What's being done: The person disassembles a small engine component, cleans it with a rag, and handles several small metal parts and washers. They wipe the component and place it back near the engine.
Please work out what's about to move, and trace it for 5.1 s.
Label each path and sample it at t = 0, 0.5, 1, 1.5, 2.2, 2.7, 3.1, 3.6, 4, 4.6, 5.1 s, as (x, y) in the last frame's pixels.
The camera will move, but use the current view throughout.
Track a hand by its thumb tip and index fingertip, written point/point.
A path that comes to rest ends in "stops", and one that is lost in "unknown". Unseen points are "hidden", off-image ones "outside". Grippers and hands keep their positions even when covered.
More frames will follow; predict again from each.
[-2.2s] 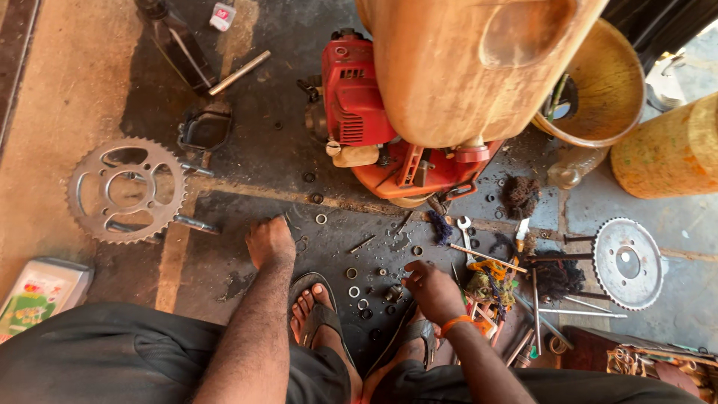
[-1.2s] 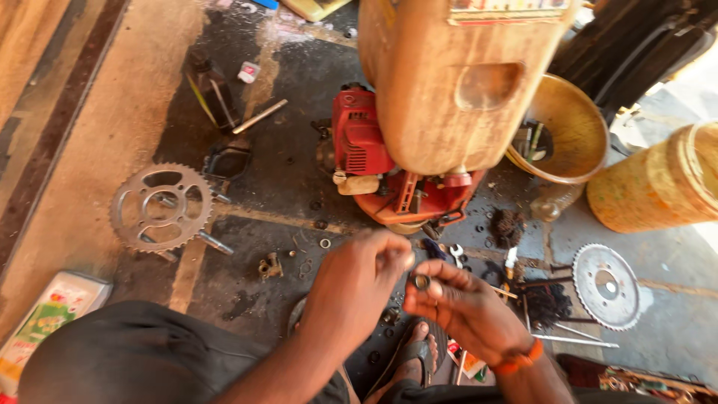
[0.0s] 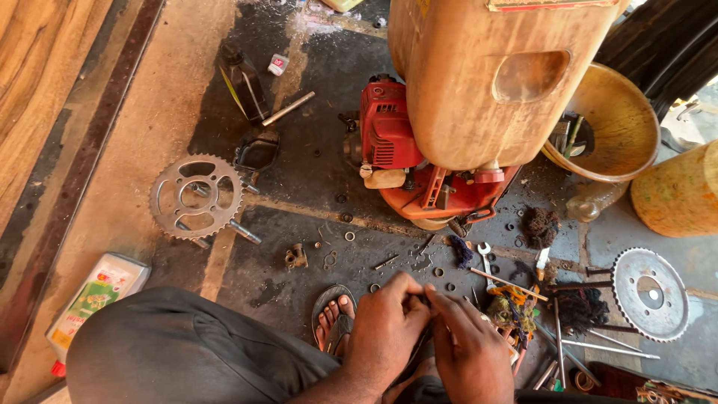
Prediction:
small brass bushing: (436, 302) (436, 301) (436, 300) (442, 295) (413, 329) (415, 329) hidden hidden hidden hidden hidden
small dark metal ring: hidden hidden hidden hidden hidden (418, 318) (430, 314) (445, 309) (459, 304) hidden hidden
left hand: (425, 306)/(419, 297) (427, 303)/(420, 302) (430, 300)/(426, 299) (407, 284)/(399, 280) (425, 266)/(470, 289) (406, 254)/(462, 292) (426, 265)/(460, 292) (445, 302)/(454, 294) (446, 302)/(451, 303) (442, 298)/(445, 302) (438, 292)/(444, 297)
right hand: (439, 319)/(431, 287) (432, 320)/(432, 286) (440, 315)/(441, 289) (442, 301)/(432, 282) (440, 332)/(444, 303) (440, 322)/(442, 295) (436, 331)/(438, 306) (459, 319)/(465, 294) (472, 323)/(468, 303) (488, 310)/(487, 301) (476, 319)/(473, 285)

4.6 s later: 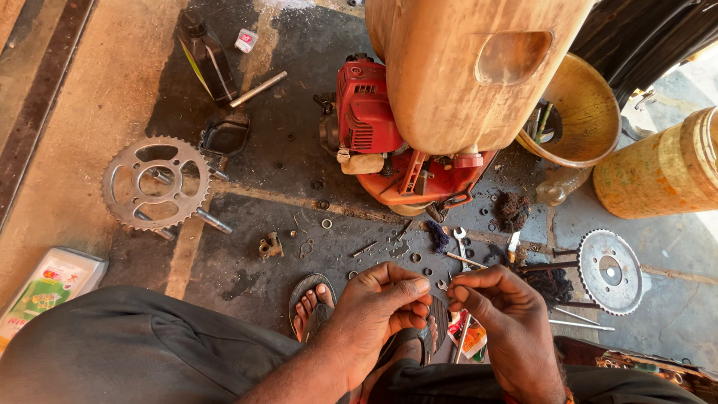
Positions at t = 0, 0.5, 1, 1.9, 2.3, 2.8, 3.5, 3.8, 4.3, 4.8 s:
small dark metal ring: hidden hidden (434, 286) (429, 286) (427, 286) (428, 285) (429, 282) (429, 281) (393, 290) (409, 290)
left hand: (418, 284)/(421, 287) (414, 278)/(420, 282) (423, 288)/(430, 283) (418, 287)/(418, 292) (415, 282)/(418, 287) (419, 284)/(422, 285) (419, 282)/(420, 288) (420, 279)/(423, 286) (392, 263)/(414, 268) (401, 273)/(421, 269)
right hand: (462, 293)/(461, 285) (451, 302)/(448, 269) (446, 302)/(440, 284) (457, 301)/(456, 294) (439, 295)/(432, 284) (442, 301)/(436, 283) (462, 291)/(453, 283) (444, 291)/(438, 277) (445, 293)/(440, 272) (422, 303)/(420, 279)

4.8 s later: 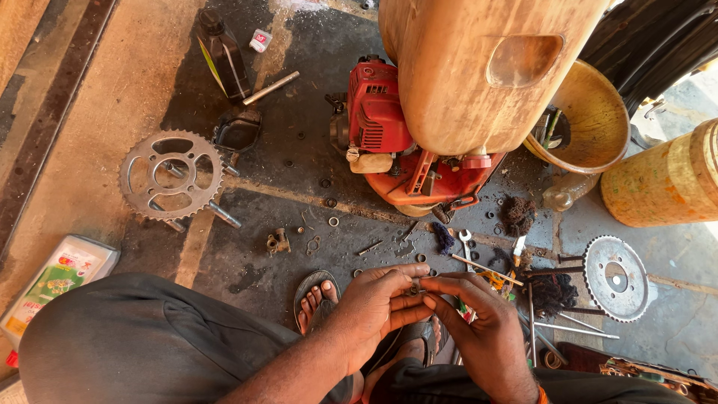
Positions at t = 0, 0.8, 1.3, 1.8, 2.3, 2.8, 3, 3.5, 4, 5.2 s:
small brass bushing: hidden (390, 316) (390, 317) (389, 319) (388, 321) (422, 301) (428, 301) (421, 287) (420, 289) (411, 280)
small dark metal ring: (415, 291) hidden hidden (421, 268) (425, 273) (409, 269) (408, 272) hidden hidden hidden
left hand: (407, 274)/(427, 271) (408, 274)/(422, 259) (422, 274)/(439, 275) (409, 266)/(429, 261) (414, 274)/(437, 266) (398, 266)/(415, 264) (396, 268)/(413, 268) (415, 284)/(428, 280) (419, 288)/(429, 277) (408, 274)/(422, 273)
right hand: (427, 303)/(426, 280) (420, 300)/(425, 272) (426, 296)/(432, 265) (403, 319)/(405, 298) (406, 323)/(405, 306) (443, 305)/(418, 286) (439, 304)/(423, 286) (442, 298)/(433, 281) (436, 297)/(430, 286) (394, 326)/(396, 310)

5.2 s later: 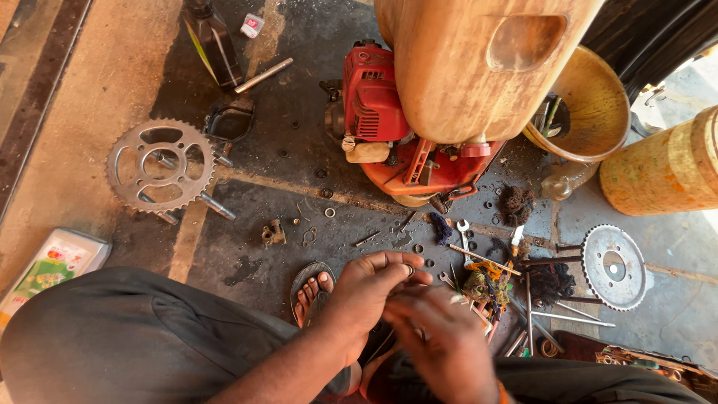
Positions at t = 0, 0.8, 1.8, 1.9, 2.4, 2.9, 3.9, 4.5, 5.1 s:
left hand: (405, 264)/(420, 263) (404, 262)/(419, 254) (415, 265)/(431, 276) (416, 267)/(430, 279) (413, 263)/(419, 269) (406, 242)/(409, 248) (404, 247)/(406, 254) (406, 256)/(417, 271) (402, 267)/(412, 276)
right hand: (390, 317)/(393, 301) (416, 290)/(413, 274) (431, 290)/(429, 269) (427, 292)/(427, 270) (436, 280)/(429, 268) (395, 308)/(393, 305) (389, 305)/(388, 294) (421, 258)/(417, 244) (416, 279)/(416, 258)

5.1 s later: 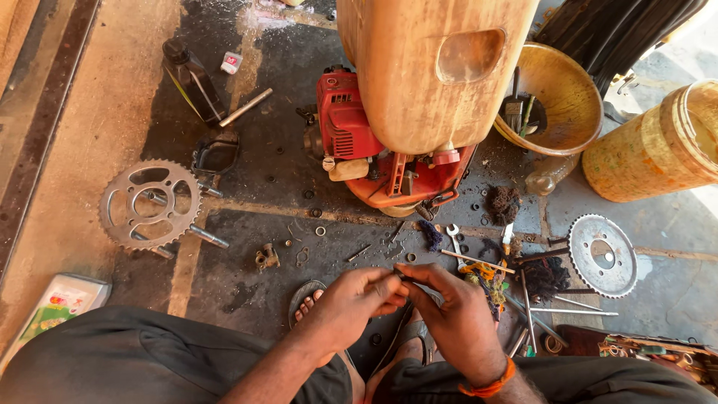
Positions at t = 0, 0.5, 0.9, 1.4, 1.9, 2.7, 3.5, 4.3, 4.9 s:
black ribbed seal ring: (401, 274) (415, 288) (418, 286) (416, 309) (415, 289) (418, 287) (416, 280) hidden hidden
left hand: (393, 280)/(406, 287) (415, 302)/(406, 278) (419, 298)/(408, 277) (418, 328)/(400, 302) (424, 309)/(404, 289) (429, 298)/(412, 284) (397, 273)/(415, 291) (307, 239)/(299, 239) (290, 267)/(292, 270)
right hand: (407, 290)/(405, 269) (427, 299)/(420, 284) (431, 299)/(429, 285) (430, 316)/(429, 301) (426, 311)/(428, 286) (423, 300)/(419, 281) (416, 297)/(417, 264) (418, 293)/(426, 256) (585, 398)/(621, 380)

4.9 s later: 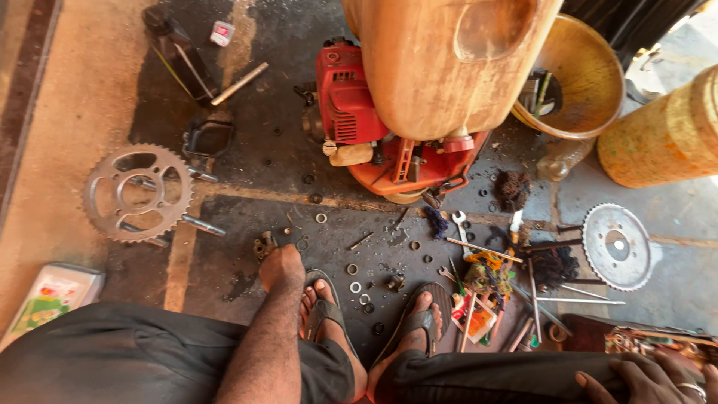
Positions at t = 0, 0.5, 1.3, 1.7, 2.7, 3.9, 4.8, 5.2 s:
brass flanged pump housing: (265, 246) (307, 226) (370, 196) (321, 242) (359, 241) (368, 256) (384, 269) hidden
orange and green rag: (489, 277) (489, 277) (489, 277) (489, 277) (373, 279) (375, 325) (393, 303) (410, 317)
left hand: (290, 249)/(292, 251) (261, 222)/(240, 241) (364, 192)/(368, 171) (315, 197)/(336, 226) (347, 215)/(369, 240) (386, 238)/(374, 219) (377, 249)/(379, 263) (400, 243)/(390, 257)
right hand: (585, 379)/(622, 363) (565, 352)/(581, 341) (546, 312)/(538, 287) (477, 211)/(488, 213) (412, 297)/(389, 254) (383, 309)/(385, 279) (396, 311)/(404, 271) (413, 303)/(401, 280)

